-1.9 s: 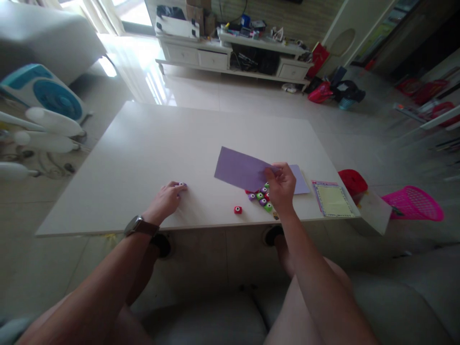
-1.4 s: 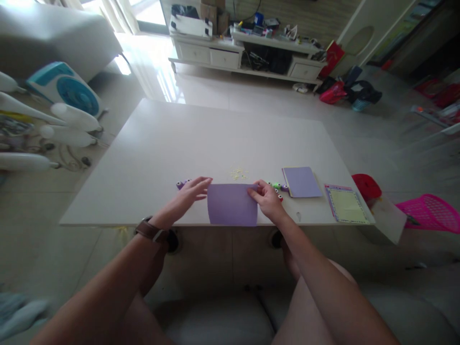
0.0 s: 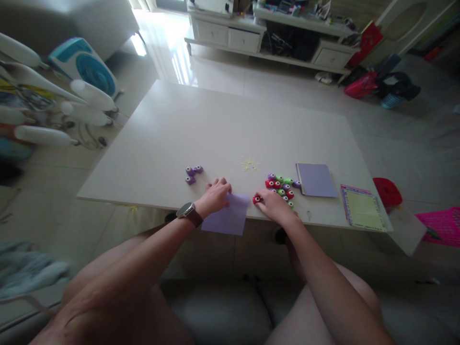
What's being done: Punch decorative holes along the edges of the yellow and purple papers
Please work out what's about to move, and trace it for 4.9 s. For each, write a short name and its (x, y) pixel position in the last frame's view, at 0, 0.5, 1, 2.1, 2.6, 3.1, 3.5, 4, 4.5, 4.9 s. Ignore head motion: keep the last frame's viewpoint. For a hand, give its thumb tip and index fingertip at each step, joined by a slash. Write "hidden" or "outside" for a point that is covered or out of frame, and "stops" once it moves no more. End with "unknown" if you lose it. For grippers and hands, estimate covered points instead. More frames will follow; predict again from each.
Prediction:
left hand: (227, 203)/(230, 195) (228, 204)/(235, 193) (230, 205)/(235, 197) (230, 205)/(235, 196) (231, 205)/(236, 196) (232, 205)/(236, 196) (232, 201)/(237, 195) (235, 194)/(240, 195) stops

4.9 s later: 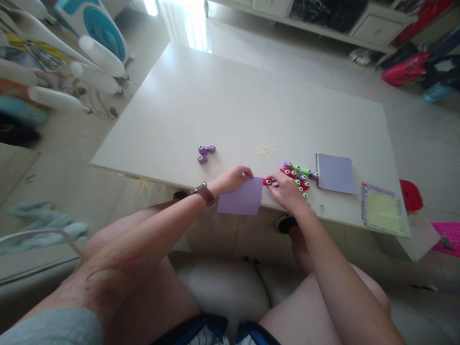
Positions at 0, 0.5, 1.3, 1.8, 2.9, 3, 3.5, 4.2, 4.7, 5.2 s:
left hand: (246, 178)/(252, 180) (246, 177)/(253, 179) (247, 178)/(254, 180) (248, 181)/(254, 182) (255, 194)/(254, 195) (254, 194)/(254, 195) (254, 194)/(254, 194) (254, 194)/(255, 193) (254, 194)/(254, 193) (255, 186)/(257, 185)
right hand: (269, 185)/(265, 184) (268, 185)/(266, 183) (267, 185)/(265, 183) (265, 186)/(262, 185) (264, 185)/(262, 184) (264, 185)/(261, 184) (263, 179)/(266, 179) (259, 178)/(264, 182) stops

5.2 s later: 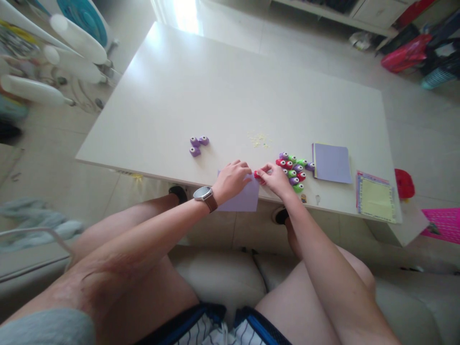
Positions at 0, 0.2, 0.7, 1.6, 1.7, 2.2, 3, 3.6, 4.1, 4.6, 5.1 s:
red craft punch: (257, 174) (258, 175) (258, 175) (259, 175) (259, 175) (259, 174) (265, 170) (269, 171) stops
left hand: (251, 178)/(252, 177) (257, 171)/(255, 170) (259, 171)/(258, 170) (259, 171)/(257, 170) (259, 171)/(255, 169) (246, 187)/(243, 185) (246, 188)/(243, 185) (244, 190)/(240, 186) (246, 179)/(245, 172) (246, 180)/(247, 179) (245, 182)/(246, 181)
right hand: (255, 170)/(260, 174) (255, 170)/(260, 174) (256, 170)/(259, 174) (257, 172)/(260, 175) (258, 172)/(260, 175) (257, 172)/(258, 174) (264, 173)/(263, 172) (266, 174)/(262, 171) (260, 182)/(258, 182) stops

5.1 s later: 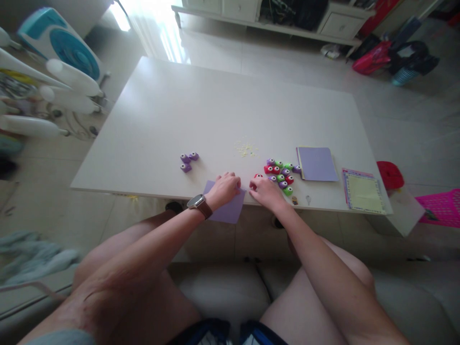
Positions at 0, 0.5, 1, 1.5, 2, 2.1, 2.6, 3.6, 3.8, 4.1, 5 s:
purple paper sheet: (224, 202) (226, 202) (233, 200) (235, 200) (237, 199) (238, 200) (238, 200) (236, 199) (237, 200) (236, 198) (226, 201)
left hand: (237, 190)/(238, 189) (240, 190)/(243, 189) (243, 186)/(244, 187) (247, 185)/(247, 185) (249, 187)/(248, 186) (249, 186)/(247, 187) (249, 186)/(248, 187) (248, 187)/(247, 190) (248, 186)/(247, 189) (244, 183)/(244, 184) (231, 198)/(235, 193)
right hand: (251, 190)/(250, 190) (250, 188)/(247, 189) (248, 184)/(251, 187) (248, 184)/(251, 187) (248, 185)/(251, 188) (248, 185)/(251, 188) (248, 185)/(251, 188) (249, 187)/(252, 191) (250, 188)/(254, 191) (253, 182)/(254, 185) (249, 171)/(248, 174)

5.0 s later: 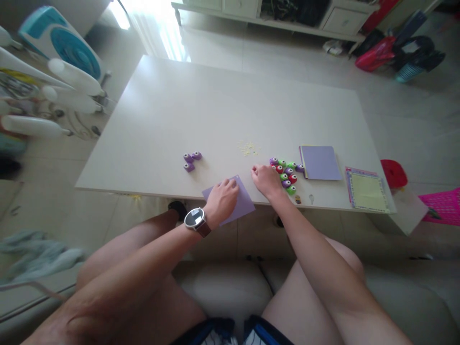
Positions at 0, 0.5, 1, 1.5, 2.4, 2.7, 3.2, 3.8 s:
purple paper sheet: (229, 200) (225, 199) (225, 197) (232, 189) (237, 187) stops
red craft punch: (260, 177) (260, 177) (261, 172) (261, 173) (232, 177) (208, 168) (208, 168) (203, 169)
left hand: (235, 197)/(237, 192) (232, 200)/(237, 193) (234, 202)/(240, 190) (241, 198)/(249, 183) (233, 178)/(234, 177) (203, 167)/(208, 171) (207, 171)/(211, 169) (200, 169)/(203, 169)
right hand: (252, 170)/(251, 173) (261, 149)/(258, 144) (266, 170)/(260, 170) (262, 174)/(260, 175) (249, 179)/(243, 175) (248, 180)/(242, 179) (245, 183)/(241, 185) (245, 184)/(242, 186)

